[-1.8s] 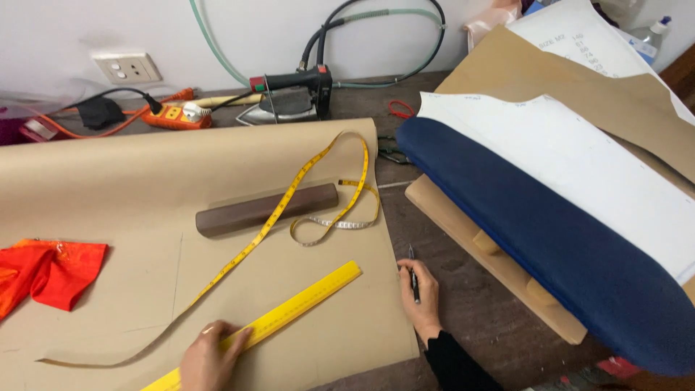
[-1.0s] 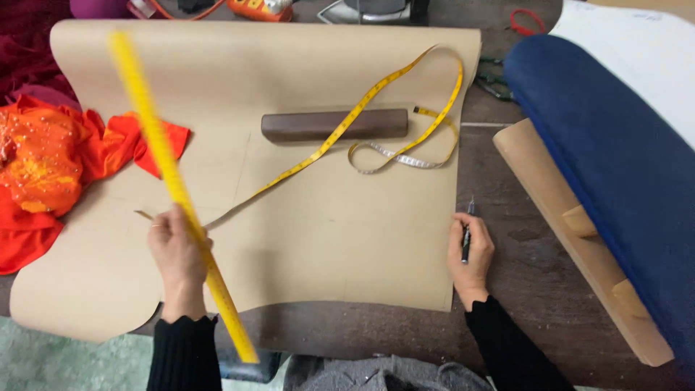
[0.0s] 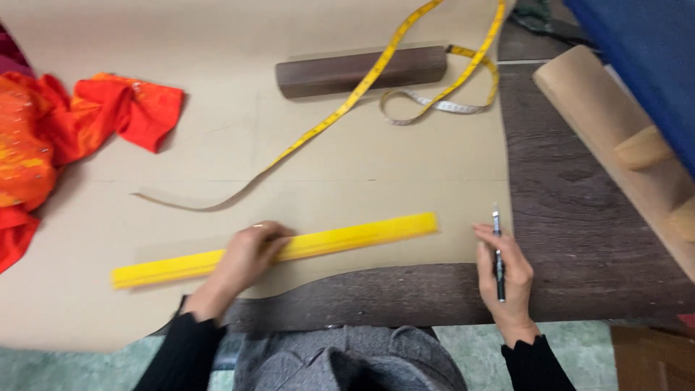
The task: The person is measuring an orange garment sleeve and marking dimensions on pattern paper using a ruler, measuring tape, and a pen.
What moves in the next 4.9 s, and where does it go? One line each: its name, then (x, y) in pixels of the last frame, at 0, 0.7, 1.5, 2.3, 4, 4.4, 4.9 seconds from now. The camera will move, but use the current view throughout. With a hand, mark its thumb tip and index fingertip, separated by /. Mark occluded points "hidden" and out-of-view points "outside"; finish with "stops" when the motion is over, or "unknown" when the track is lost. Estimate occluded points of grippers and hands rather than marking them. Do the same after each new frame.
yellow ruler: (278, 250) (299, 256) (308, 261) (306, 262) hidden (306, 257) (311, 258)
black pen: (498, 255) (458, 263) (462, 265) (463, 266) (515, 281) (476, 284) (476, 279)
left hand: (289, 241)/(291, 238) (187, 256)/(156, 231) (214, 272)/(199, 251) (213, 274)/(199, 256) unknown
right hand: (483, 245)/(476, 232) (437, 260)/(437, 244) (439, 270)/(439, 246) (440, 269)/(441, 248) (503, 268)/(487, 255) (461, 271)/(455, 257) (462, 263)/(460, 254)

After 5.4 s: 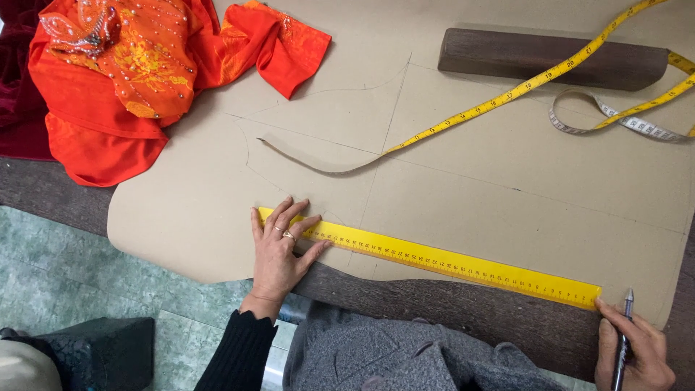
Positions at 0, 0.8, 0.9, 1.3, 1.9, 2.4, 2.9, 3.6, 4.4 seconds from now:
yellow ruler: (426, 257) (412, 255) (408, 253) (428, 258) (446, 261) (452, 264) (437, 250) (495, 251) (493, 251)
black pen: (623, 340) (622, 345) (623, 347) (641, 348) (665, 371) (682, 385) outside outside outside
left hand: (329, 242)/(318, 220) (349, 245)/(349, 234) (391, 254)/(396, 250) (533, 292)/(546, 291) (542, 293)/(567, 291) (527, 294)/(555, 278) (442, 250)/(439, 247) (520, 260)/(505, 252) (517, 260)/(504, 250)
right hand: (605, 317)/(603, 306) (610, 324)/(605, 308) (612, 325)/(607, 309) (628, 329)/(628, 306) (662, 351)/(632, 332) (676, 359)/(654, 340) outside outside outside

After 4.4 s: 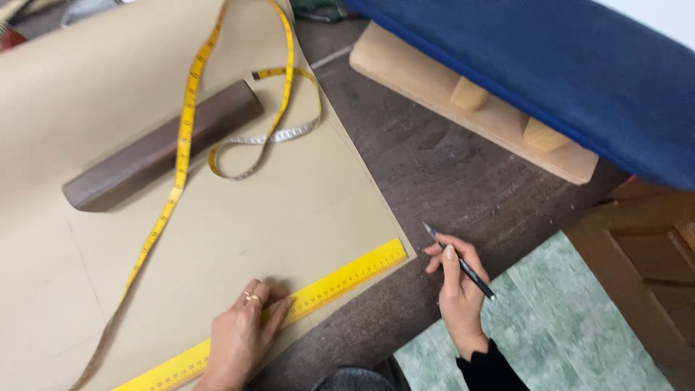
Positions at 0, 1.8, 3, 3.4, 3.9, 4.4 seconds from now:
yellow ruler: (266, 315) outside (284, 181) (235, 223) (222, 220) (261, 195)
black pen: (459, 262) (430, 199) (442, 157) (441, 183) (440, 184) (446, 179)
yellow and white measuring tape: (192, 87) (192, 87) (192, 88) (202, 99) (200, 95) (209, 113)
left hand: (290, 303)/(278, 303) (136, 236)/(119, 249) (168, 261)/(156, 233) (96, 317)/(78, 290) (21, 231)/outside (117, 174)/(60, 113)
right hand: (450, 252)/(437, 240) (423, 216)/(413, 200) (417, 181)/(430, 163) stops

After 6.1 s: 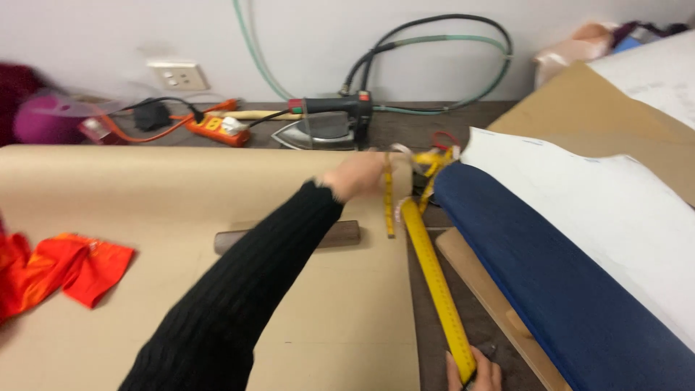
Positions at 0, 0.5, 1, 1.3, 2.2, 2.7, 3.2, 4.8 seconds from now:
yellow ruler: (460, 348) (453, 340) (448, 335) (448, 335) (448, 335) (448, 335) (448, 335) hidden
black pen: (479, 367) (449, 357) (417, 346) (396, 339) (462, 352) (477, 360) (456, 345) hidden
yellow and white measuring tape: (424, 165) (418, 198) stops
dark brown weight bar: (288, 237) (284, 238) (287, 277) (354, 305) (431, 310) (440, 309) (437, 314) hidden
small black pen cap: hidden hidden (320, 239) (320, 239) (374, 278) (411, 306) (416, 319) hidden
left hand: (378, 176)/(385, 176) (269, 246)/(279, 223) (262, 272)/(287, 266) (350, 295)/(363, 295) (321, 262)/(330, 252) (411, 308)/(410, 302) (415, 336)/(415, 307) (261, 345)/(268, 336)

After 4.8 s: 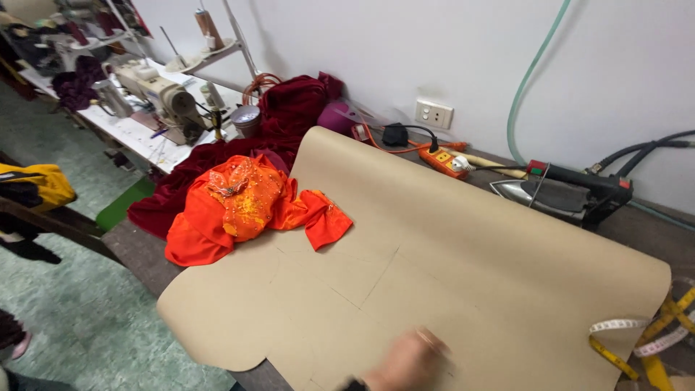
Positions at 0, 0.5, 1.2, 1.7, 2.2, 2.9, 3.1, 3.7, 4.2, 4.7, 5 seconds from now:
yellow ruler: hidden hidden (444, 339) (461, 358) (461, 358) (461, 358) (461, 358) (461, 358) (461, 358) (465, 371) (472, 376)
black pen: hidden hidden outside (505, 345) (497, 351) stops
orange beaded garment: (241, 206) (233, 196) (249, 208) (271, 233) (272, 233) (280, 232) (278, 237) (275, 241) stops
left hand: (437, 362)/(445, 358) (304, 234)/(315, 212) (424, 385)/(405, 376) (322, 314)/(335, 305) (275, 279)/(289, 271) (275, 277)/(278, 270) (275, 296)/(279, 286) stops

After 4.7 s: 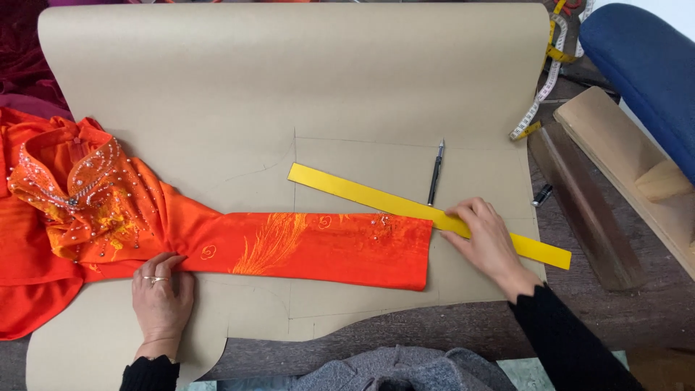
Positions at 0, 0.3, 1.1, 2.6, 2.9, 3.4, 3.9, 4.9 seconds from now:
yellow ruler: (430, 216) (438, 215) (535, 257) (554, 266) (555, 264) (555, 265) (438, 289) (307, 320)
left hand: (182, 272)/(180, 260) (182, 271)/(179, 259) (180, 272)/(179, 259) (179, 272)/(178, 259) (179, 273)/(178, 260) (179, 272)/(177, 260) (175, 278)/(169, 256) (164, 257)/(170, 255)
right hand: (442, 234)/(448, 215) (437, 225)/(447, 221) (523, 265)/(519, 239) (535, 263)/(547, 273) (534, 262)/(547, 271) (532, 260)/(550, 273) (451, 283)/(457, 280) (329, 299)/(341, 300)

